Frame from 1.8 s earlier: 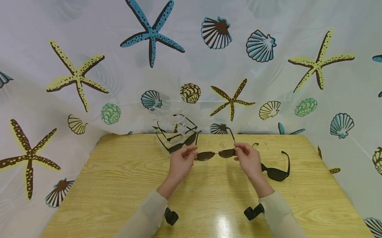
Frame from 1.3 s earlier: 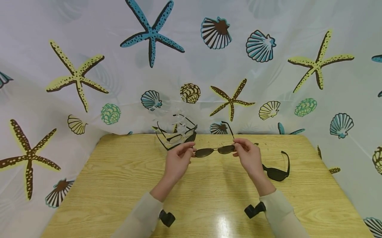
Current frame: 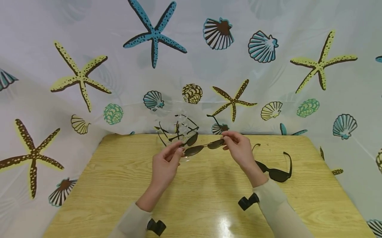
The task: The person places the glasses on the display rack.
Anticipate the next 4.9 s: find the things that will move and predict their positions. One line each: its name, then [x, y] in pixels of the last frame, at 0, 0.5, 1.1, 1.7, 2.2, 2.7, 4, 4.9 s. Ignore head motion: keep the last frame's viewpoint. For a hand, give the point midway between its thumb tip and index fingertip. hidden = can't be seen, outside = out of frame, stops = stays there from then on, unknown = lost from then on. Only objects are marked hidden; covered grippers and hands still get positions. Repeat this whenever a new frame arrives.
thin metal-frame sunglasses: [205, 146] [197, 140] [191, 136] [188, 133] [185, 130] [184, 128] [184, 123] [185, 124]
left hand: [173, 143] [165, 139] [160, 135] [157, 132] [156, 130] [156, 129] [157, 127] [159, 128]
right hand: [210, 134] [202, 128] [196, 123] [191, 120] [188, 117] [186, 115] [185, 112] [184, 112]

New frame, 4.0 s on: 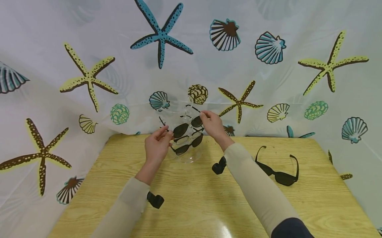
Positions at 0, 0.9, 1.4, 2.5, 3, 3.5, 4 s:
left hand: [162, 127] [164, 128] [164, 128] [164, 128] [163, 135] [183, 147] [213, 152]
right hand: [190, 113] [189, 113] [189, 113] [190, 114] [199, 116] [222, 126] [251, 142]

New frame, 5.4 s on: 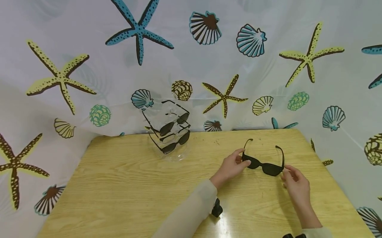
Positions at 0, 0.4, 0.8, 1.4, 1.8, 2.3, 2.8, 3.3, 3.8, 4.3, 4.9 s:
thick black plastic sunglasses: [261, 165] [261, 165] [261, 167] [261, 168] [257, 165] [252, 161] [241, 156] [232, 149] [225, 144] [218, 139] [211, 130]
left hand: [232, 150] [232, 151] [231, 152] [229, 152] [227, 149] [221, 148] [212, 145] [202, 140] [197, 135] [190, 130] [182, 124]
right hand: [265, 162] [265, 161] [264, 160] [261, 160] [259, 156] [253, 150] [243, 144] [235, 139] [230, 134] [224, 130] [218, 119]

